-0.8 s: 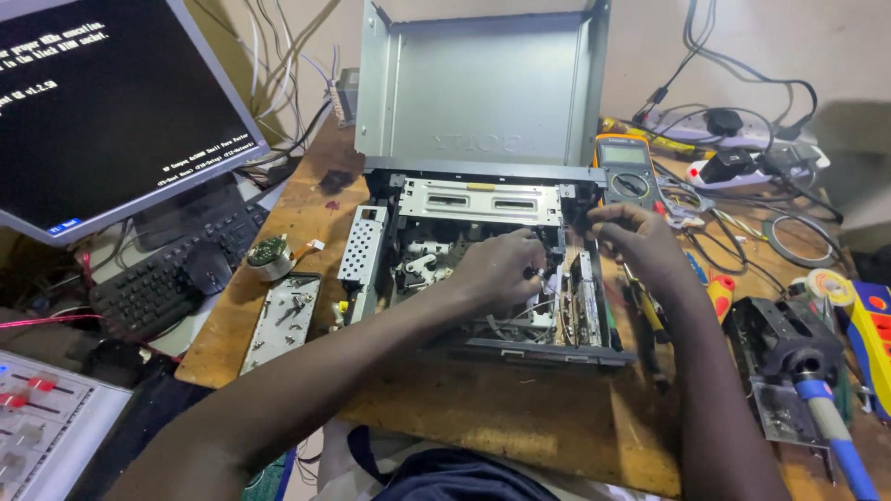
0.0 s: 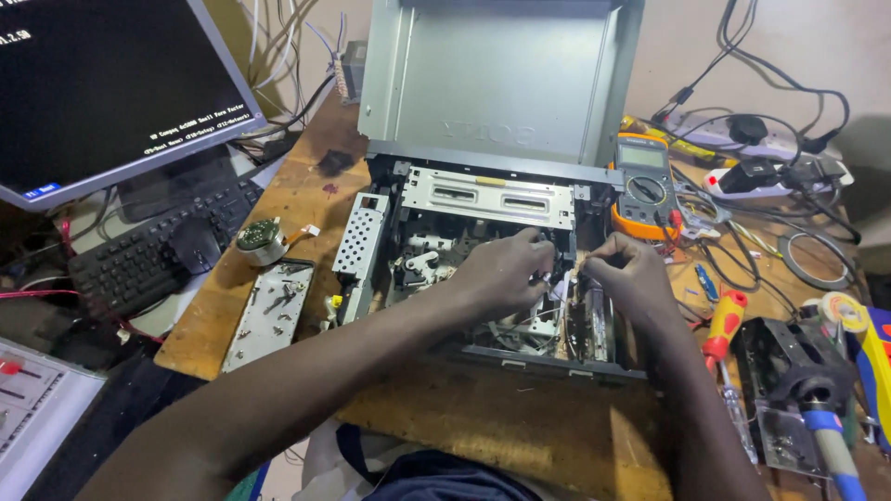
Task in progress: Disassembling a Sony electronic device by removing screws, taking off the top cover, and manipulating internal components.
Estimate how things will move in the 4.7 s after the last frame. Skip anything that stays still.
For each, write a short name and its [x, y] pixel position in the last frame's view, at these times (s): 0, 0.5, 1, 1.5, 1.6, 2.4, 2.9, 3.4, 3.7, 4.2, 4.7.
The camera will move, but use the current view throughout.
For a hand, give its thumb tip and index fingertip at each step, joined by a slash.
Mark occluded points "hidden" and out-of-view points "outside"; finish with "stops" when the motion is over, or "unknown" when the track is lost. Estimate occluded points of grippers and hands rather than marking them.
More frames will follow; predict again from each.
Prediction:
left hand: [547, 285]/[544, 271] [553, 284]/[548, 273] [555, 286]/[550, 275] [548, 285]/[546, 277] [548, 285]/[547, 279] [558, 283]/[553, 276] [551, 283]/[550, 274] [452, 258]/[457, 233] [331, 270]/[345, 244] [363, 279]/[334, 203] [375, 296]/[342, 222]
right hand: [585, 267]/[590, 264] [629, 233]/[621, 231] [626, 239]/[623, 231] [621, 242]/[615, 230] [616, 243]/[611, 229] [607, 247]/[605, 234] [607, 248]/[603, 235] [606, 248]/[601, 234] [609, 241]/[602, 226] [352, 379]/[349, 335] [445, 366]/[439, 340]

